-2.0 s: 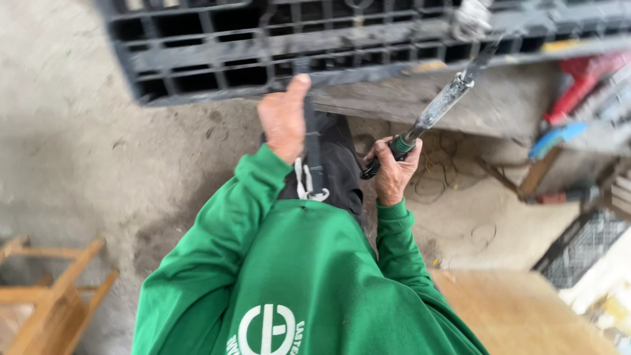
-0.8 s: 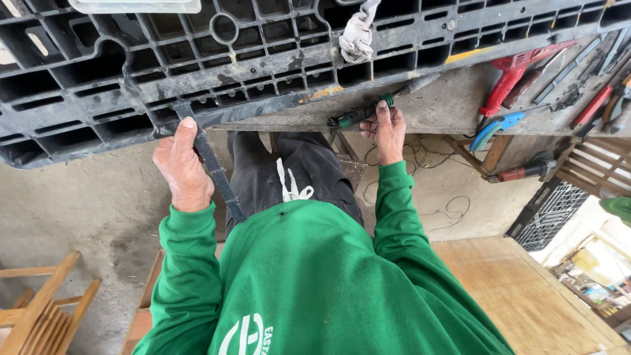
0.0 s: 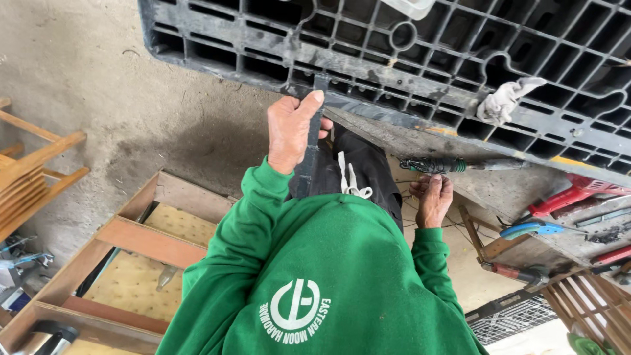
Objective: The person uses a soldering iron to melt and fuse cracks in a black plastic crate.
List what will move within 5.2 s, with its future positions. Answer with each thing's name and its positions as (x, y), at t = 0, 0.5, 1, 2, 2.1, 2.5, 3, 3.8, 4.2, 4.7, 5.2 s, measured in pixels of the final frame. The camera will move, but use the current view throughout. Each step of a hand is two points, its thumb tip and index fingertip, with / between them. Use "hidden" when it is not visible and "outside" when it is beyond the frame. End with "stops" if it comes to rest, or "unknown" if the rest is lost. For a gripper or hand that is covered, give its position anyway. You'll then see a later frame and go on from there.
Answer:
long black plastic strip: (312, 140) (314, 139) (299, 136) (334, 98) (333, 95) (325, 97) (328, 93) (324, 93) (318, 142) (375, 145) (375, 145)
crumpled white rag: (503, 101) (503, 101) (503, 101) (321, 77) (319, 78) (323, 75) (377, 72) (339, 67) (400, 96) (419, 162) (463, 154)
left hand: (317, 93)/(317, 109) (320, 90)/(318, 106) (306, 88)/(304, 106) (315, 92)/(314, 113) (316, 92)/(316, 113) (311, 100)/(319, 116) (307, 101)/(317, 117) (309, 100)/(320, 116) (299, 122)/(295, 108) (424, 181)/(441, 168) (493, 190)/(514, 171)
right hand: (439, 176)/(434, 176) (435, 175)/(434, 175) (464, 130)/(492, 113) (315, 87)/(306, 74) (308, 86)/(301, 72) (306, 83)/(301, 70) (353, 75)/(354, 66) (315, 82)/(312, 69) (388, 109)/(389, 97) (446, 199)/(445, 180) (480, 192)/(478, 188)

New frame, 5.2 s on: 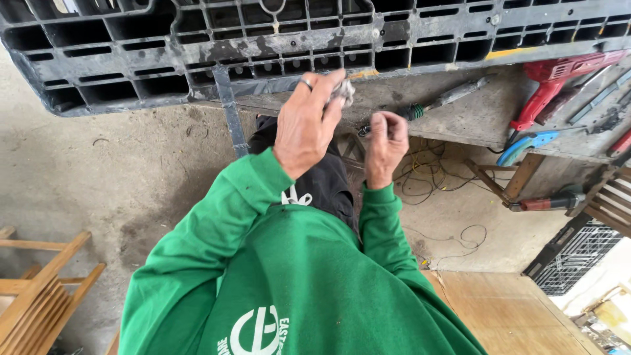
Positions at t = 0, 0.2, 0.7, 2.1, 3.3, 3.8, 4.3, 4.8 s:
green-handled soldering iron: (422, 109) (422, 109) (426, 113) (342, 146) (315, 140) (322, 123) (320, 120) (313, 124)
long black plastic strip: (233, 118) (233, 118) (233, 118) (265, 144) (230, 123) (237, 111) stops
crumpled white rag: (344, 93) (363, 58) (360, 43) (396, 38) stops
left hand: (339, 103)/(340, 74) (364, 68)/(370, 35) (375, 62)/(380, 8) (252, 129)/(250, 120) (228, 116)/(237, 121) (237, 110)/(245, 117) stops
right hand: (377, 120)/(377, 118) (401, 120)/(411, 124) (406, 110)/(404, 120) (346, 194)/(352, 163) (318, 175)/(314, 136) (328, 158)/(318, 116) (329, 155)/(318, 111) (317, 164)/(305, 117)

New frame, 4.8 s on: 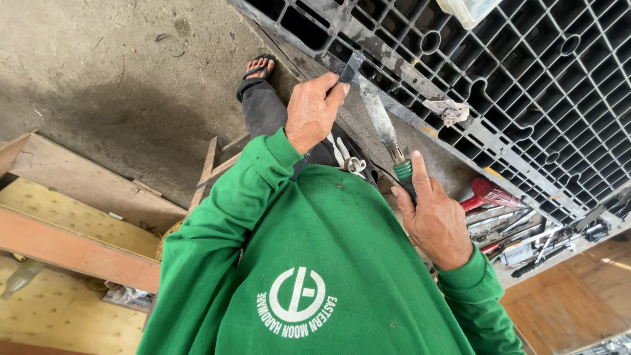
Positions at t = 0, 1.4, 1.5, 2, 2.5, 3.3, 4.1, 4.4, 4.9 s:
left hand: (345, 85)/(340, 95) (343, 79)/(339, 83) stops

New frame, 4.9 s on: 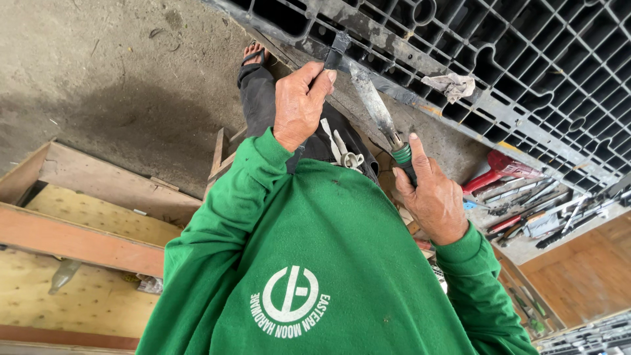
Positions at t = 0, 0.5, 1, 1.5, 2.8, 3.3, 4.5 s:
green-handled soldering iron: (389, 134) (396, 120) (404, 115) (404, 115) (400, 123) (398, 122) (394, 118)
long black plastic strip: (321, 73) (327, 65) (328, 63) (329, 62) (327, 60) (328, 58) (322, 57)
right hand: (395, 172)/(416, 133) (405, 156)/(418, 120) (415, 150)/(426, 113) (415, 151)/(424, 113) (412, 158)/(418, 123) (404, 160)/(421, 121) (403, 154)/(417, 116)

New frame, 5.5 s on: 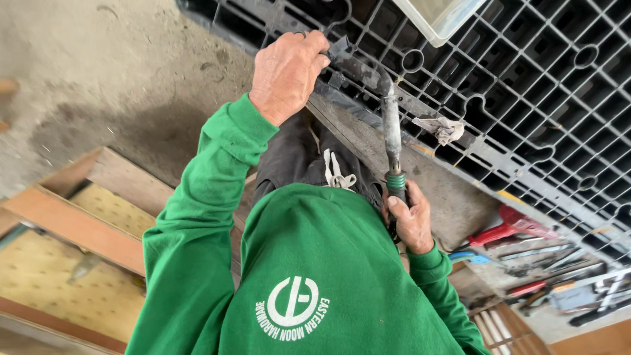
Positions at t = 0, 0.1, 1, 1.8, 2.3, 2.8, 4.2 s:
green-handled soldering iron: (393, 156) (390, 162) (369, 191) (376, 187) (377, 178) (376, 173) (381, 173)
long black plastic strip: (333, 51) (340, 56) (293, 66) stops
thin metal tool: hidden hidden (326, 134) (316, 107) (311, 123) stops
left hand: (326, 60)/(323, 47) (335, 61)/(335, 49) (323, 115)/(326, 112) (312, 100)/(325, 110) (330, 87)/(336, 88) (323, 89)/(333, 87) (323, 89)/(333, 88)
right hand: (390, 199)/(390, 186) (382, 204)/(384, 188) (362, 229)/(383, 210) (378, 226)/(395, 202) (387, 217)/(399, 190) (388, 210)/(398, 181) (395, 209)/(405, 179)

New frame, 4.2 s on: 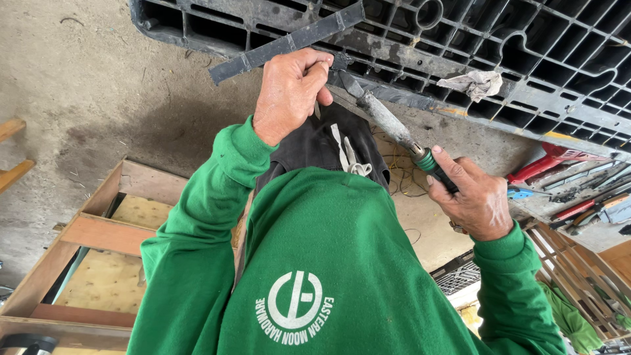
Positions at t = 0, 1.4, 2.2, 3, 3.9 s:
green-handled soldering iron: (408, 143) (415, 132) (413, 141) (412, 134) (375, 137)
thin metal tool: (317, 106) (319, 105) (318, 107) (316, 104) (274, 110)
left hand: (324, 64)/(335, 60) (321, 65)/(329, 71) (318, 65)/(328, 70) (316, 62)/(325, 69) (290, 56)/(303, 54)
right hand: (432, 180)/(437, 146) (445, 165)/(437, 133) (443, 174)/(439, 143) (442, 164)/(437, 134) (401, 187)/(402, 150)

